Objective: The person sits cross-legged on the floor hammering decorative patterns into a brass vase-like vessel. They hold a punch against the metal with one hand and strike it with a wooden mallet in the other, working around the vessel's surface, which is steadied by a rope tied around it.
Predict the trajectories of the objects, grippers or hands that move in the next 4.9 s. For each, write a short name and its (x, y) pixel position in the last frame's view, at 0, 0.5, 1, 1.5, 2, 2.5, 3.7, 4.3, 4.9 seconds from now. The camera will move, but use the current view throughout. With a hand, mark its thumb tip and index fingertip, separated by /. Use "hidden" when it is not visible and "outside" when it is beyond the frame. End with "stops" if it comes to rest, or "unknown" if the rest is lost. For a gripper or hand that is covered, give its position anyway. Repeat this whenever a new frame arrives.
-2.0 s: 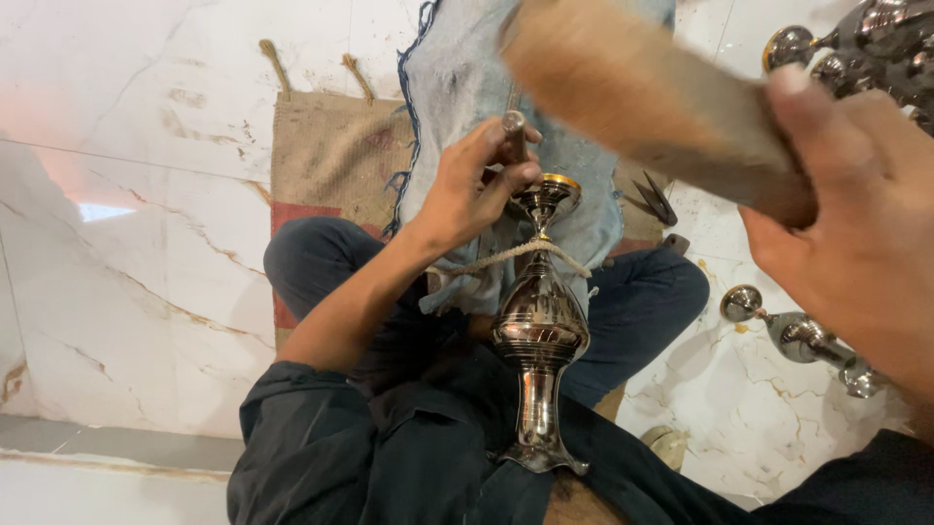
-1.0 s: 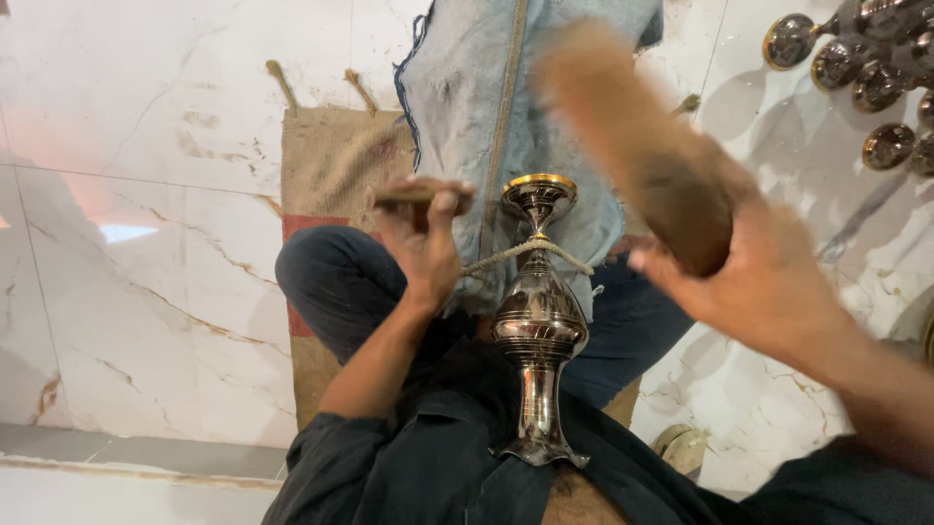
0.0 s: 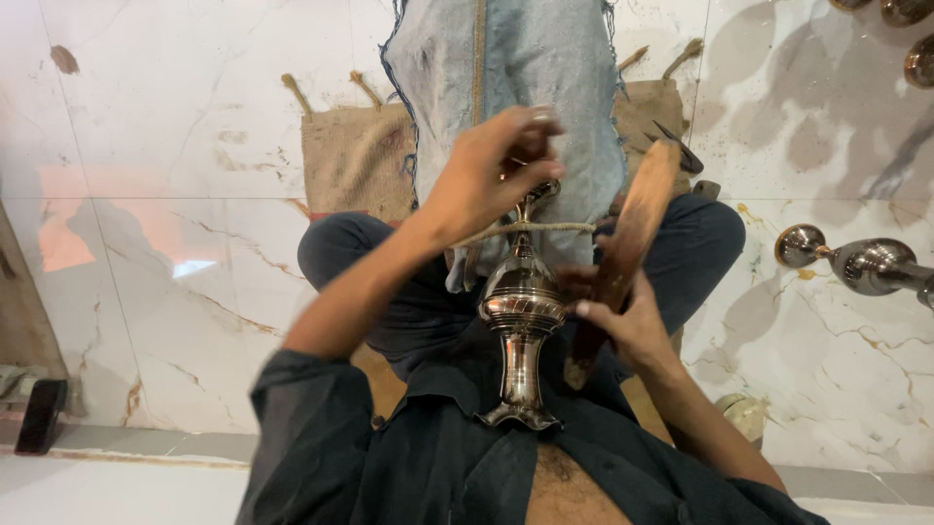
wooden mallet stick: (625, 260) (789, 219) (700, 160) (800, 179) (698, 125) (798, 92) (641, 110) (789, 39) (537, 99)
wood-handled engraving punch: (537, 139) (620, 159) (603, 149) (602, 141) (577, 144) (575, 134) (520, 139) (506, 127) (489, 143)
left hand: (557, 169)/(555, 121) (588, 183)/(621, 153) (577, 181)/(609, 141) (576, 169)/(607, 131) (562, 175)/(582, 131) (555, 164)/(586, 120) (530, 164)/(533, 128) (519, 156)/(521, 123) (507, 161)/(499, 143)
right hand: (582, 309)/(601, 243) (694, 229)/(740, 211) (705, 201)/(734, 168) (719, 195)/(773, 160) (745, 167)/(756, 140) (734, 151)/(763, 112) (731, 149)/(714, 76) (703, 124)/(738, 63) (672, 124)/(597, 54)

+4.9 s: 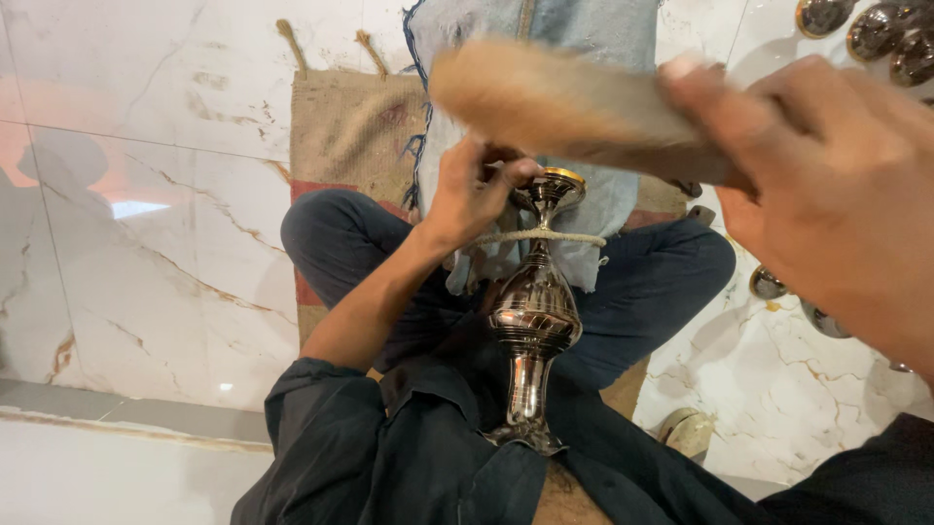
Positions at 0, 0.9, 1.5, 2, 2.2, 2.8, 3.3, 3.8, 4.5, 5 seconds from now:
wooden mallet stick: (606, 117) (616, 126) (621, 285) (623, 306) (700, 266) (733, 217) (786, 213) (717, 198) (814, 175) (708, 160)
wood-handled engraving punch: (520, 145) (490, 162) (472, 214) (530, 158) (622, 172) (643, 190) (621, 195) (627, 183) (603, 162) (582, 166)
left hand: (533, 166)/(527, 145) (515, 170)/(504, 154) (496, 229)/(468, 195) (564, 205)/(557, 144) (602, 204)/(643, 152) (606, 210)/(629, 184) (589, 214)/(637, 180) (596, 206)/(632, 172) (586, 198)/(614, 152) (571, 201)/(597, 155)
right hand: (742, 169)/(697, 84) (702, 147)/(636, 87) (575, 342)/(586, 280) (577, 338)/(603, 279) (632, 309)/(690, 264) (699, 259)/(749, 237) (723, 257)/(775, 228) (741, 248)/(818, 199) (762, 256)/(846, 190) (747, 216)/(809, 158)

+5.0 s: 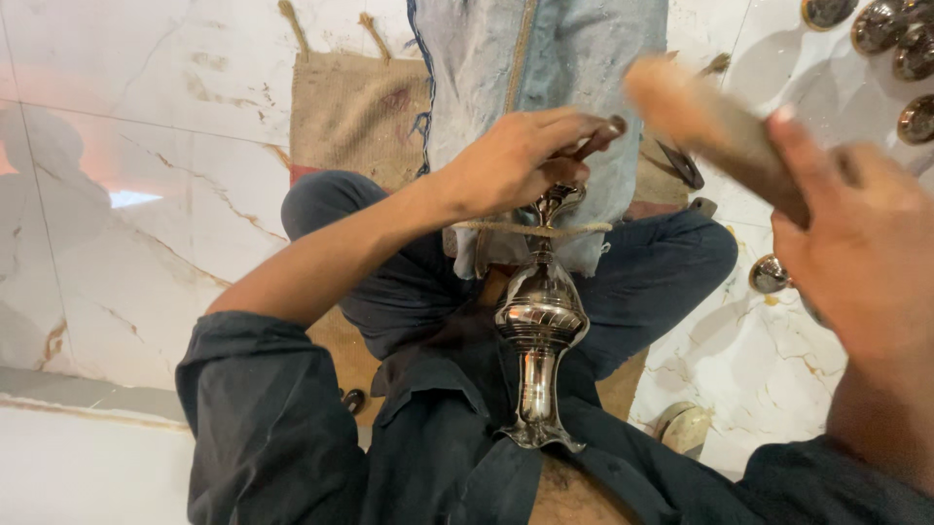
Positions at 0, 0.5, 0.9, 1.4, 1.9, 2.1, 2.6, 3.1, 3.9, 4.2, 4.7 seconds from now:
wooden mallet stick: (722, 139) (866, 111) (675, 126) (694, 96) (640, 100) (624, 101) (649, 240) (627, 297) (778, 207) (806, 187) (737, 203)
wood-handled engraving punch: (595, 141) (581, 131) (560, 140) (537, 123) (527, 144) (518, 146) (483, 215) (513, 175) (653, 175) (635, 171) (631, 178)
left hand: (583, 178)/(611, 130) (578, 170)/(596, 120) (568, 170)/(577, 134) (553, 163)/(556, 124) (548, 169)/(544, 141) (545, 172)/(536, 149) (500, 205)/(477, 190) (550, 189)/(531, 153) (612, 194)/(659, 166) (608, 196)/(639, 165) (604, 199)/(636, 163)
right hand: (761, 196)/(827, 134) (796, 197)/(844, 153) (760, 166)/(791, 68) (760, 177)/(775, 90) (736, 147)/(670, 71) (709, 140)/(638, 66) (603, 315)/(613, 240) (573, 349)/(588, 284) (713, 244)/(756, 231) (726, 234)/(762, 216) (755, 245)/(790, 225)

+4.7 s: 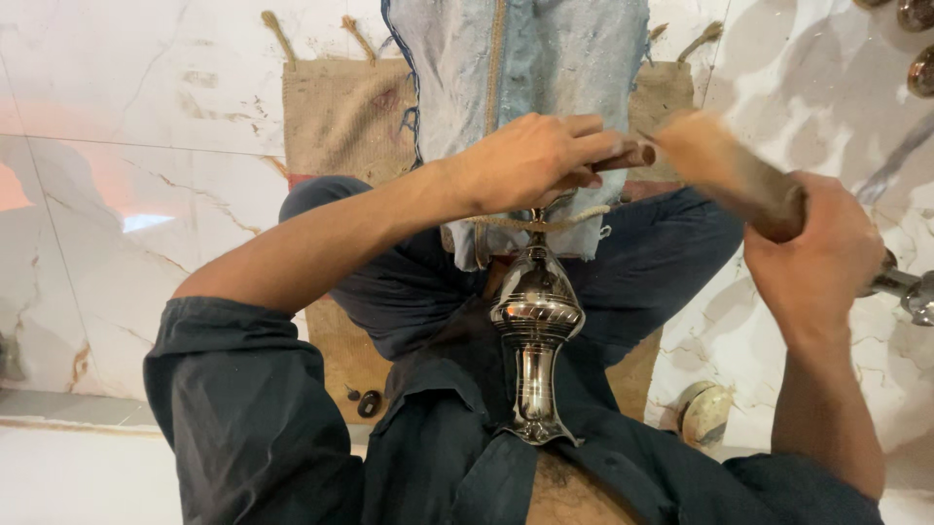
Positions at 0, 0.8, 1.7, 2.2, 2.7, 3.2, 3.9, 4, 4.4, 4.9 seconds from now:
wooden mallet stick: (734, 175) (860, 99) (896, 119) (733, 101) (887, 57) (636, 102) (557, 72) (562, 87) (598, 131) (632, 262)
wood-handled engraving punch: (620, 157) (604, 135) (590, 129) (558, 141) (543, 123) (507, 139) (499, 135) (490, 149) (463, 158) (458, 198)
left hand: (594, 182)/(624, 141) (583, 171)/(614, 121) (575, 162)/(601, 119) (561, 175)/(568, 127) (548, 161)/(555, 119) (534, 160)/(523, 130) (523, 158)/(513, 136) (525, 163)/(511, 141) (493, 161)/(475, 151) (491, 210)/(463, 187)
right hand: (757, 217)/(791, 193) (766, 194)/(826, 113) (797, 180)/(884, 133) (772, 194)/(809, 110) (792, 157)/(861, 103) (762, 142)/(694, 66) (690, 136)/(589, 35) (687, 122)/(586, 32) (693, 169)/(664, 91) (588, 327)/(609, 249)

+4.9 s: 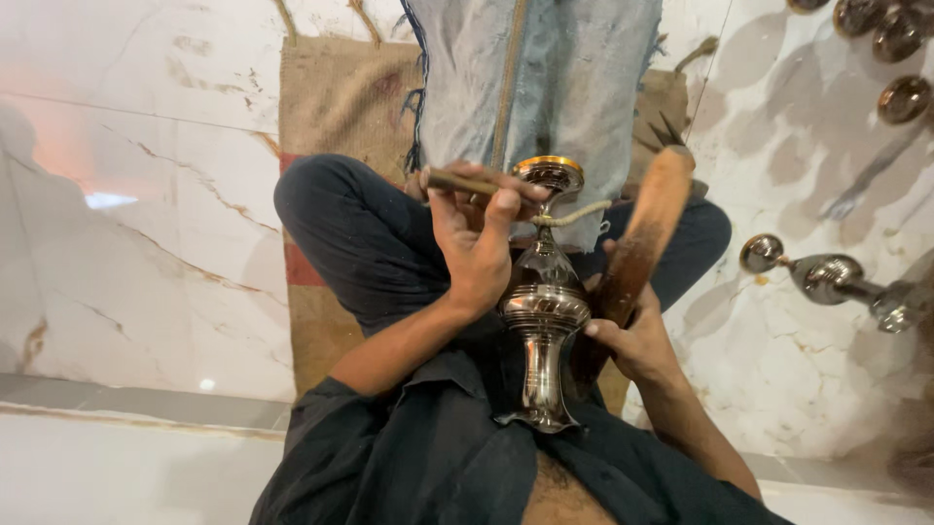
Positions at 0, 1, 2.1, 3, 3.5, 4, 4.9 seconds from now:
wooden mallet stick: (632, 262) (824, 207) (815, 155) (603, 290) (617, 404) stops
wood-handled engraving punch: (474, 185) (642, 160) (616, 144) (446, 131) (510, 222) hidden hidden
dark polished brass vase: (544, 299) (540, 299) (540, 299) (540, 299) (541, 298) (536, 221) (549, 190)
beige rope loop: (555, 220) (555, 220) (555, 220) (555, 220) (554, 228) (556, 176) (554, 253)
left hand: (506, 200)/(480, 174) (605, 180)/(648, 152) (597, 175)/(629, 131) (462, 149)/(467, 136) (509, 230)/(515, 214) (524, 175)/(527, 158) (520, 249)/(523, 232)
right hand: (586, 323)/(608, 249) (721, 223)/(755, 207) (726, 196)/(758, 174) (587, 317)/(621, 274) (530, 314)/(555, 320) (533, 229)/(510, 263) (543, 242)/(568, 167)

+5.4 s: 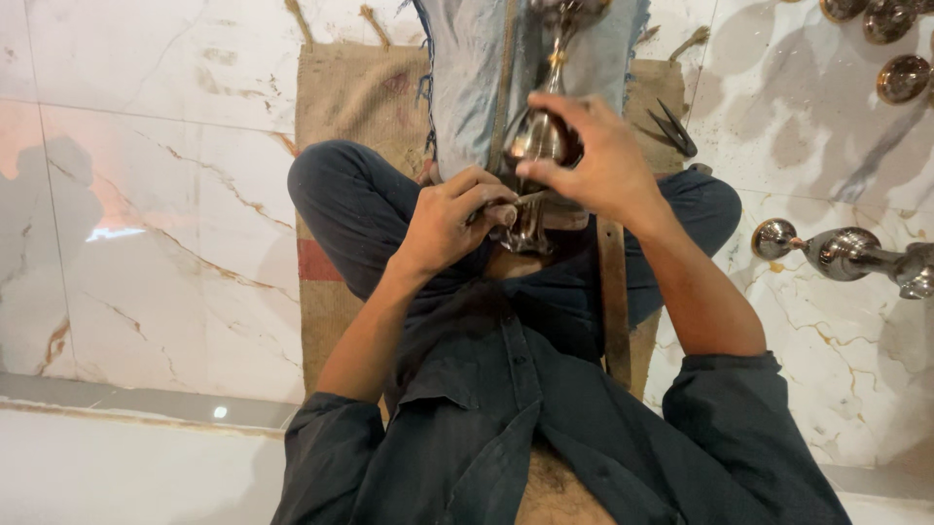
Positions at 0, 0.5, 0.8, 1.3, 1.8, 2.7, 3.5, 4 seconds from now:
wood-handled engraving punch: hidden hidden hidden (586, 146) (645, 151) (479, 131) (476, 126) (470, 131)
dark polished brass vase: (543, 139) (550, 35) (554, 30) (560, 32) (517, 36) (443, 91) stops
beige rope loop: (533, 197) (541, 199) (429, 179) stops
left hand: (505, 208)/(508, 189) (502, 196)/(500, 181) (512, 166)/(453, 117) (551, 171)/(555, 131) (496, 143)/(453, 99) (401, 190)/(373, 126) (404, 189)/(374, 139) (405, 185)/(373, 129)
right hand: (522, 169)/(534, 96) (532, 57)/outside (533, 69)/outside (588, 159)/(618, 104) (623, 152)/(671, 122) (431, 130)/(448, 140) (425, 128)/(458, 144) (424, 129)/(456, 147)

